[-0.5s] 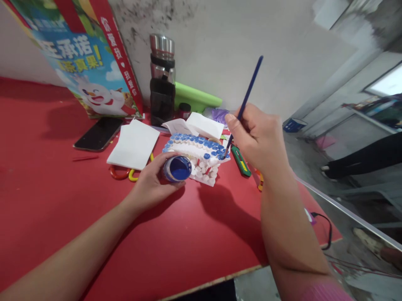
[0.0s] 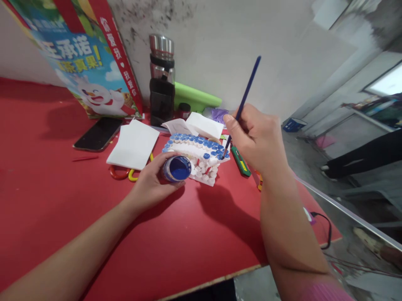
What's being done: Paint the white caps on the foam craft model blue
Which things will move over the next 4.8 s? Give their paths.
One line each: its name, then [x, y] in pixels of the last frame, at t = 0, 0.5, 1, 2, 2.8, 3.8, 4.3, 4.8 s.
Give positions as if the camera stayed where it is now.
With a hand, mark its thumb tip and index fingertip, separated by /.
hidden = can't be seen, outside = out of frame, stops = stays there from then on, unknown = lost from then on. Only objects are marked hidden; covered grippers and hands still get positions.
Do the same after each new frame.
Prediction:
blue paintbrush: [242, 107] [297, 123] [291, 140] [287, 144] [286, 144] [261, 159] [238, 168] [235, 166]
small jar of blue paint: [177, 169] [176, 168] [175, 166] [175, 166] [175, 166] [183, 174] stops
left hand: [185, 179]/[180, 156] [185, 179]/[179, 156] [184, 178]/[177, 155] [184, 177]/[176, 154] [184, 178]/[176, 155] [189, 187]/[187, 162] [191, 187]/[189, 163] [190, 186]/[190, 163]
right hand: [220, 119]/[232, 131] [276, 114]/[278, 128] [273, 134]/[273, 143] [262, 140]/[260, 150] [260, 141]/[260, 150] [240, 158]/[234, 168] [208, 169]/[209, 177] [206, 169]/[207, 176]

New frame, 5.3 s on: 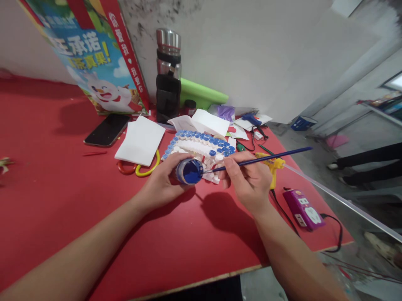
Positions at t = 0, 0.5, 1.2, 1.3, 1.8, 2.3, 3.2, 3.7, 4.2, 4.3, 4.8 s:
blue paintbrush: [256, 161] [259, 161] [302, 150] [295, 150] [285, 148] [286, 146] [292, 149] [291, 148] [284, 148] [287, 148] [292, 147]
right hand: [224, 160]/[223, 171] [226, 159]/[225, 170] [267, 143]/[261, 152] [261, 143]/[255, 152] [252, 144]/[249, 153] [255, 142]/[251, 151] [255, 145]/[251, 155] [255, 143]/[251, 155] [251, 145]/[247, 156] [251, 145]/[247, 156] [257, 143]/[253, 154]

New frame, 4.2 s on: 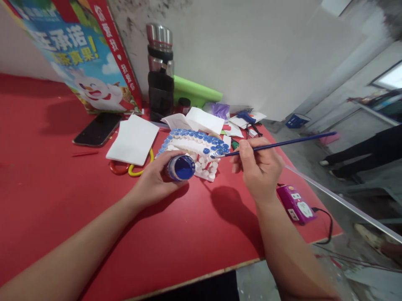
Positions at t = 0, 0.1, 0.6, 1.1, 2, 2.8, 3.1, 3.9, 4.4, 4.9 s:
blue paintbrush: [274, 145] [278, 145] [282, 143] [282, 144] [280, 143] [278, 142] [277, 142] [274, 142] [273, 143] [243, 155]
right hand: [242, 143]/[239, 153] [243, 142]/[240, 154] [249, 140]/[246, 151] [249, 140]/[247, 151] [245, 140]/[242, 148] [243, 140]/[241, 150] [241, 139]/[239, 149] [239, 138]/[238, 152] [238, 138]/[238, 151] [211, 156]/[212, 166]

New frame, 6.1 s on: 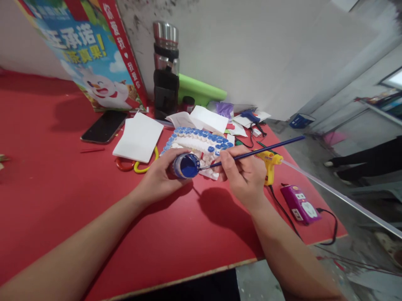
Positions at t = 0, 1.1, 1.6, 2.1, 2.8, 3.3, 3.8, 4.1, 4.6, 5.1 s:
blue paintbrush: [251, 153] [264, 92] [249, 99] [246, 102] [247, 101] stops
right hand: [220, 155]/[221, 165] [236, 98]/[242, 117] [225, 107]/[235, 124] [223, 108]/[232, 125] [225, 109]/[234, 125] [225, 110]/[233, 125] [225, 110]/[237, 126] [224, 110]/[236, 126] [222, 111]/[234, 125] [220, 111]/[232, 126]

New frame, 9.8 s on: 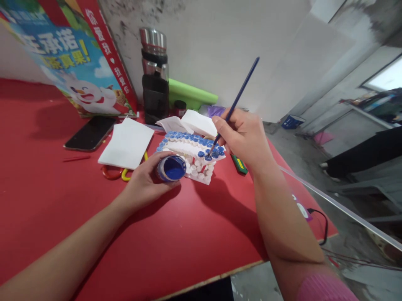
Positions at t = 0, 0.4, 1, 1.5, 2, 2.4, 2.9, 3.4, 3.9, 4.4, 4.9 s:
blue paintbrush: [233, 107] [233, 107] [233, 107] [235, 106] [233, 108] [236, 107] [234, 106] [228, 109] [231, 106] [286, 116] [224, 157]
right hand: [209, 117]/[223, 133] [210, 118]/[223, 133] [212, 119]/[222, 133] [209, 118]/[223, 133] [210, 117]/[222, 133] [210, 117]/[223, 132] [207, 117]/[221, 133] [204, 120]/[219, 135] [205, 121]/[218, 137] [244, 114]/[238, 133] [193, 162]/[194, 170]

